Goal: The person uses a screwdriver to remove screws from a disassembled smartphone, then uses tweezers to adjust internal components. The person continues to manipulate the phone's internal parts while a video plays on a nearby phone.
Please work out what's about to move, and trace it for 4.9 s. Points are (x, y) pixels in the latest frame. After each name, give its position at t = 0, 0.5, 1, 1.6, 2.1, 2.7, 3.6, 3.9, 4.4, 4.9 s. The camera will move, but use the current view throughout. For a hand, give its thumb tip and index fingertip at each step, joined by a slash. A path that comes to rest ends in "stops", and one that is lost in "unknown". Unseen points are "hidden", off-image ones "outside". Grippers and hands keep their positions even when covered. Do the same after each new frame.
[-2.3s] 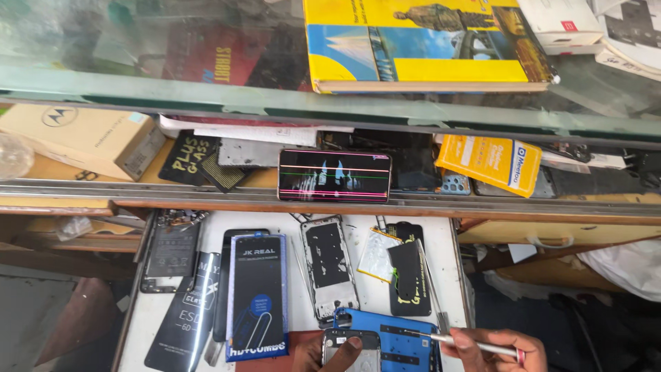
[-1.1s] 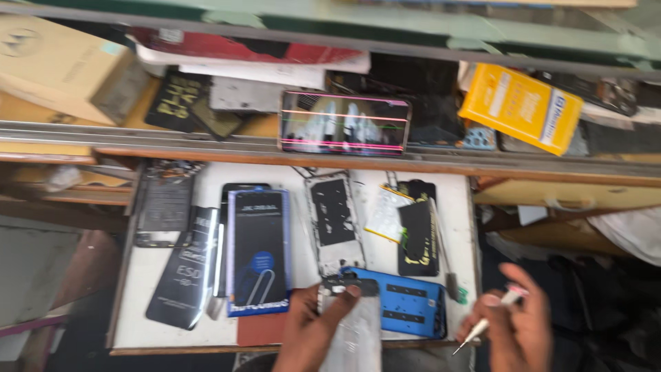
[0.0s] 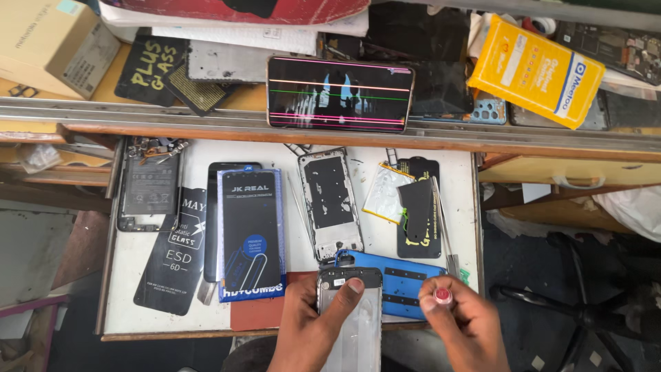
disassembled smartphone body: (350, 323) (362, 332) (362, 333) (367, 336) (365, 338) (367, 336) (366, 342) (362, 343) (360, 335) (356, 336)
white precision screwdriver with red cap: (444, 302) (419, 316) (412, 318) (438, 326) (445, 316) (442, 316) (442, 315) (441, 313) (471, 331) (496, 351)
left hand: (358, 282)/(362, 280) (374, 304)/(374, 291) (378, 309)/(374, 288) (383, 322)/(382, 303) (383, 317)/(384, 304) (384, 322)/(384, 302) (383, 323)/(385, 308) (373, 311)/(379, 299) (372, 300)/(380, 301) (370, 300)/(375, 296)
right hand: (419, 298)/(418, 298) (398, 305)/(400, 304) (396, 306)/(398, 299) (406, 312)/(409, 304) (408, 315)/(410, 316) (405, 317)/(408, 313) (409, 317)/(414, 323) (407, 315)/(410, 320) (505, 300)/(509, 281) (502, 304)/(475, 306)

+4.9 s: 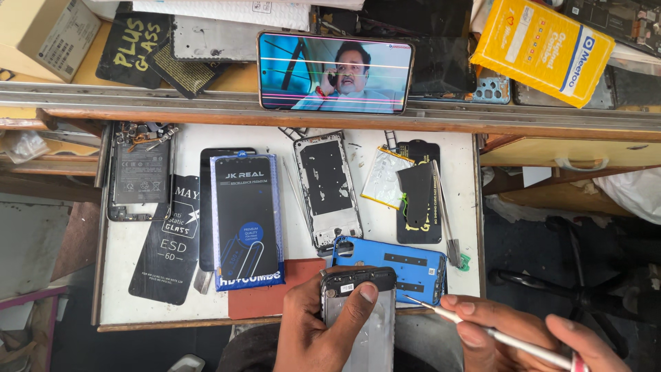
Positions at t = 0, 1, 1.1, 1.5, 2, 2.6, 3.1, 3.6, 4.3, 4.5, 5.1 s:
white precision screwdriver with red cap: (501, 337) (469, 327) (470, 325) (465, 317) (463, 313) (469, 315) (486, 300) (481, 295) (487, 295) (495, 311) (491, 300)
left hand: (373, 287)/(378, 283) (376, 289)/(379, 280) (375, 292)/(380, 283) (375, 288)/(380, 283) (379, 296)/(382, 283) (379, 290)/(380, 276) (374, 274)/(376, 278) (375, 272)/(375, 277) (374, 273)/(373, 270) (374, 275)/(379, 276) (372, 283)/(378, 285)
right hand: (509, 290)/(479, 292) (442, 338)/(489, 302) (434, 319)/(484, 283) (422, 308)/(447, 285) (438, 323)/(475, 294) (450, 300)/(490, 300) (461, 291)/(498, 284) (455, 287)/(490, 279) (464, 285)/(503, 277) (479, 299)/(528, 292) (470, 292)/(472, 281)

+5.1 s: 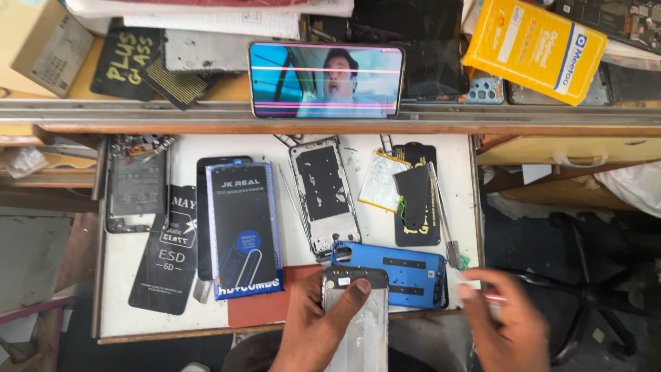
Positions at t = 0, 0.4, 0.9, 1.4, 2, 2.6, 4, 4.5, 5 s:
white precision screwdriver with red cap: (487, 298) (443, 303) (430, 293) (425, 289) (452, 303) (434, 315) (461, 313) (494, 277) (473, 318)
left hand: (366, 284)/(373, 284) (360, 274)/(366, 278) (361, 277)/(365, 281) (366, 276)/(369, 280) (379, 296)/(383, 285) (387, 308)/(382, 288) (381, 314)/(389, 304) (373, 295)/(378, 284) (372, 297)/(365, 279)
right hand: (466, 290)/(469, 278) (420, 290)/(424, 274) (414, 288)/(422, 276) (416, 292)/(422, 275) (424, 292)/(424, 291) (408, 295)/(417, 283) (424, 309)/(417, 296) (504, 283)/(514, 253) (467, 321)/(474, 308)

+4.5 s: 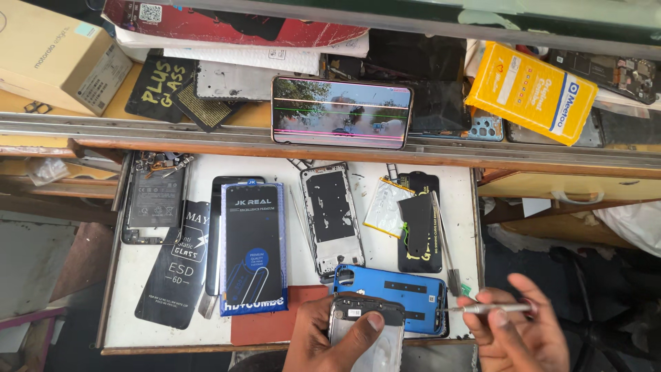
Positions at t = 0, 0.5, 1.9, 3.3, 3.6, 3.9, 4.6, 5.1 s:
disassembled smartphone body: (367, 339) (368, 344) (366, 343) (349, 339) (345, 340) (343, 341) (356, 349) (365, 355)
white precision screwdriver with red cap: (494, 308) (473, 348) (465, 344) (501, 311) (437, 308) (418, 305) (439, 334) (431, 336)
left hand: (379, 317)/(383, 307) (378, 319)/(371, 303) (379, 328)/(381, 311) (363, 310)/(365, 298) (360, 304)/(361, 298) (358, 305)/(361, 303) (371, 325)/(374, 307) (380, 345)/(381, 319)
right hand: (503, 314)/(513, 286) (468, 351)/(475, 338) (461, 338)/(461, 317) (468, 309)/(470, 300) (418, 302)/(422, 294) (406, 302)/(413, 296) (408, 327)/(410, 322) (397, 326)/(399, 317)

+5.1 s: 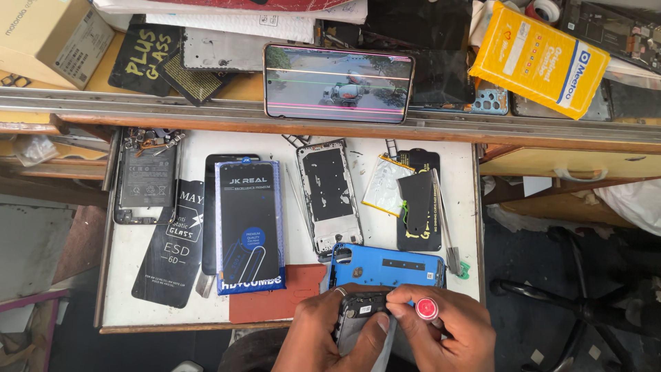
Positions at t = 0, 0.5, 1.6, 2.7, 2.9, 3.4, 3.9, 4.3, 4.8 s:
disassembled smartphone body: (362, 333) (362, 327) (373, 338) (374, 342) (372, 340) (378, 337) (370, 334) stops
white precision screwdriver with red cap: (430, 313) (414, 322) (443, 317) (443, 307) (439, 309) (439, 314) (536, 315) (469, 342) (447, 345)
left hand: (378, 323)/(379, 297) (376, 325)/(374, 292) (379, 340)/(381, 314) (387, 345)/(393, 325) (391, 337)/(402, 320) (389, 335)/(401, 328) (381, 317)/(390, 312) stops
right hand: (395, 304)/(398, 295) (396, 304)/(397, 297) (405, 328)/(408, 321) (410, 322)/(413, 317) (409, 326)/(409, 320) (427, 320)/(420, 294) (534, 316)/(578, 279) (553, 327)/(481, 336) (489, 335)/(445, 328)

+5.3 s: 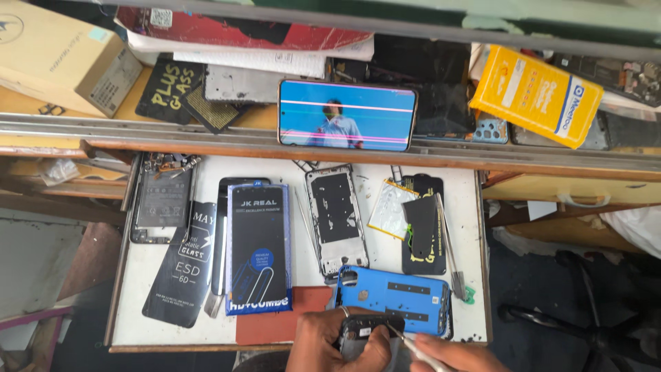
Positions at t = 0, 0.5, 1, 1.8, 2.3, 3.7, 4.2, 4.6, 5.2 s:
disassembled smartphone body: (370, 343) (370, 342) (375, 345) (360, 352) (325, 347) (359, 353) (362, 348) stops
white precision screwdriver with red cap: (426, 358) (432, 347) (444, 350) (527, 349) (401, 313) (407, 336) (397, 343) (400, 343) (417, 334)
left hand: (378, 333)/(385, 324) (379, 336)/(386, 326) (382, 342)/(389, 330) (370, 340)/(376, 336) (335, 315)/(338, 313) (375, 341)/(377, 315) (368, 347)/(374, 309) (369, 345)/(375, 308) (362, 350)/(372, 310)
right hand: (432, 350)/(416, 331) (451, 342)/(419, 314) (468, 332)/(431, 330) (490, 340)/(495, 309) (385, 310)/(384, 299) (384, 337)/(387, 333) (376, 335)/(379, 330) (378, 330)/(381, 324) (381, 334)/(386, 322)

